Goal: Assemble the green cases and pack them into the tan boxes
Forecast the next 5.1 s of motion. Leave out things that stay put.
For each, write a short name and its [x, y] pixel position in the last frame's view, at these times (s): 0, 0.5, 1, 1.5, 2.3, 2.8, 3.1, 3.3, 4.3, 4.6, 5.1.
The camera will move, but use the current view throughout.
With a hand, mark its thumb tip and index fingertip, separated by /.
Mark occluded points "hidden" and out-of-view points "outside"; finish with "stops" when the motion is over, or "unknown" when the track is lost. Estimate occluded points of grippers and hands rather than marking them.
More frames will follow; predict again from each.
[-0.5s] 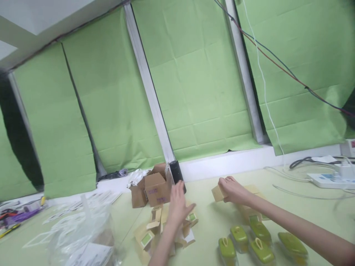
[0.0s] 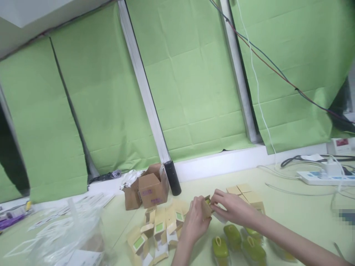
tan box: [206, 207] [189, 204] [205, 197] [182, 207] hidden hidden hidden hidden hidden hidden hidden
tan box: [234, 192] [234, 192] [234, 192] [235, 192] [212, 194] [182, 202] [197, 199] [200, 193] [186, 188] [183, 203] [183, 203]
tan box: hidden hidden hidden hidden hidden [244, 202] [244, 202] [244, 202] [242, 203] [239, 201] [218, 194]
green case with loop: hidden [219, 207] [226, 218] stops
green case with loop: hidden hidden hidden hidden hidden [208, 198] [213, 221] stops
left hand: [208, 218]/[208, 202] [193, 215]/[184, 198] [203, 193]/[205, 196] [188, 191]/[185, 187] [211, 202]/[210, 188] [186, 206]/[181, 193] unknown
right hand: [214, 205]/[214, 208] [218, 202]/[221, 204] [214, 201]/[206, 200] [229, 189]/[227, 186] [217, 197]/[215, 195] [209, 199]/[208, 194] [208, 209]/[200, 198] [209, 201]/[201, 197] [234, 204]/[229, 194] [234, 197]/[233, 192] [225, 194]/[228, 196]

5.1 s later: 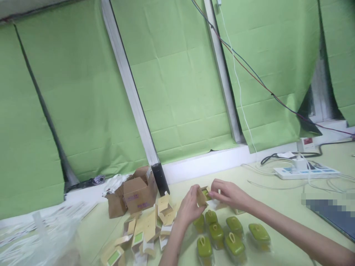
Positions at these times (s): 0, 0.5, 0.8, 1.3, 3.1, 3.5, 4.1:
tan box: [202, 196] [190, 195] [197, 193] hidden [179, 213] hidden hidden
tan box: hidden hidden hidden [227, 189] [206, 188] [179, 191] [172, 203]
tan box: [238, 203] [238, 203] [238, 203] [238, 203] [238, 203] [238, 203] [220, 184]
green case with loop: hidden [209, 184] [221, 211] stops
left hand: [205, 205]/[203, 190] [194, 202]/[183, 189] [195, 189]/[194, 189] unknown
right hand: [210, 195]/[212, 196] [212, 189]/[211, 184] [216, 201]/[208, 190] [222, 191]/[219, 186] [224, 193]/[212, 189] [219, 189]/[215, 182] [221, 190]/[217, 180]

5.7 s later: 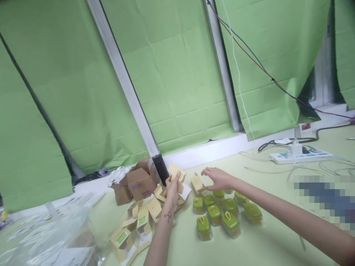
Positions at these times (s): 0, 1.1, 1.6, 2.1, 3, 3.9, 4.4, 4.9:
tan box: [177, 181] [183, 195] stops
green case with loop: [253, 213] [253, 213] [250, 208] [253, 225] [259, 217] stops
green case with loop: [231, 223] [231, 223] [231, 223] [231, 223] hidden [229, 225] [250, 230] [250, 230]
green case with loop: [214, 214] [214, 214] [214, 214] [214, 214] [214, 214] [214, 214] [214, 214] [214, 203]
green case with loop: [219, 196] [219, 196] [219, 196] [219, 196] [219, 196] [219, 196] [241, 200] [241, 195]
green case with loop: [241, 197] [257, 196] [259, 196] stops
clear plastic cover: hidden hidden [192, 203] [184, 231] stops
left hand: [176, 173]/[176, 173] [231, 189]/[228, 185] [195, 205]/[190, 195] [227, 250]/[208, 215] [211, 243]/[204, 220] [236, 237]/[225, 220] [224, 246]/[210, 222] [221, 224]/[209, 198]
right hand: [205, 182]/[202, 177] [252, 200]/[248, 200] [253, 201]/[253, 205] [252, 216]/[249, 219] [203, 223]/[204, 223] [230, 219]/[231, 222] [241, 198]/[240, 198] [215, 195]/[214, 199]

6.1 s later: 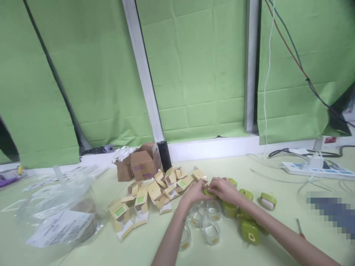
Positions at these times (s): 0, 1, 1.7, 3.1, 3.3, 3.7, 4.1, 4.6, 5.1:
green case with loop: [250, 233] [250, 233] [250, 233] [250, 233] [250, 233] [249, 229] [249, 240] [219, 227] [221, 228]
green case with loop: [230, 208] [229, 203] [246, 210] stops
green case with loop: [231, 183] [231, 183] hidden [245, 180] stops
clear plastic cover: [185, 239] [185, 239] [185, 239] [185, 239] [185, 239] [181, 229] [170, 224] [170, 227] [170, 227]
clear plastic cover: [211, 233] [211, 233] [211, 233] [211, 233] [211, 233] [213, 228] [204, 224] [193, 220] [193, 220]
white rounded insert: hidden hidden hidden hidden hidden hidden [247, 233] [219, 218] [224, 231]
left hand: [210, 190]/[208, 183] [236, 222]/[227, 204] [257, 203]/[246, 193] [229, 178]/[224, 173] [216, 192]/[211, 181] [224, 237]/[223, 215] [209, 232]/[210, 210] [218, 216]/[221, 217] [215, 219]/[219, 219]
right hand: [209, 190]/[209, 187] [230, 194]/[231, 199] [243, 189]/[244, 190] [239, 171]/[238, 167] [247, 183]/[241, 175] [252, 227]/[243, 214] [255, 264]/[244, 236] [278, 233]/[262, 220] unknown

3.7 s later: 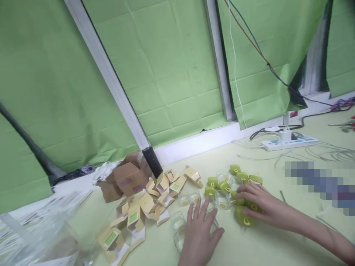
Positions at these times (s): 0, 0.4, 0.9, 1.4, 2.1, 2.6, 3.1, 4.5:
green case with loop: [244, 216] [246, 227] [217, 225] [219, 226] [216, 226] [219, 231] [222, 232] [221, 225]
clear plastic cover: [180, 240] [168, 238] stops
clear plastic cover: [211, 226] [202, 225] [191, 224] stops
red-handled screwdriver: [288, 208] [288, 208] hidden hidden [241, 214] [249, 228] [233, 226] hidden
white rounded insert: hidden [243, 221] [215, 216] [222, 229] [218, 227] [221, 234] [227, 237] hidden
left hand: [223, 234]/[219, 211] [208, 233]/[206, 209] [213, 214]/[217, 213] [210, 219]/[215, 216] [210, 215]/[215, 214] [217, 227]/[217, 217] [224, 228]/[220, 219] [230, 226]/[216, 213]
right hand: [246, 214]/[236, 203] [254, 250]/[241, 225] [268, 213]/[254, 204] unknown

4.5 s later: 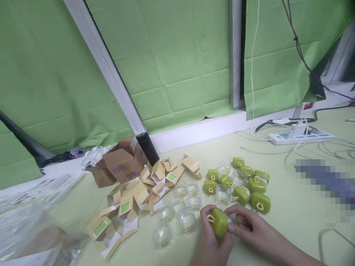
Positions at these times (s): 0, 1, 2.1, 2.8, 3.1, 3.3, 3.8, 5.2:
green case with loop: [219, 222] [229, 233] [205, 215] hidden hidden hidden hidden [204, 218]
green case with loop: [241, 195] [241, 195] [243, 191] [215, 223] [213, 221] [217, 225] [214, 224] [223, 223]
left hand: [233, 228]/[216, 210] [247, 258]/[231, 221] [208, 228]/[211, 207] [229, 228]/[216, 211] [227, 225]/[215, 212] [229, 228]/[216, 214] [233, 230]/[215, 213] [220, 229]/[220, 206]
right hand: [227, 225]/[226, 219] [232, 236]/[243, 238] [243, 194]/[242, 190] [226, 212]/[233, 228] [227, 214]/[233, 229] [227, 216]/[235, 235] [227, 221]/[236, 239] [232, 232]/[230, 243]

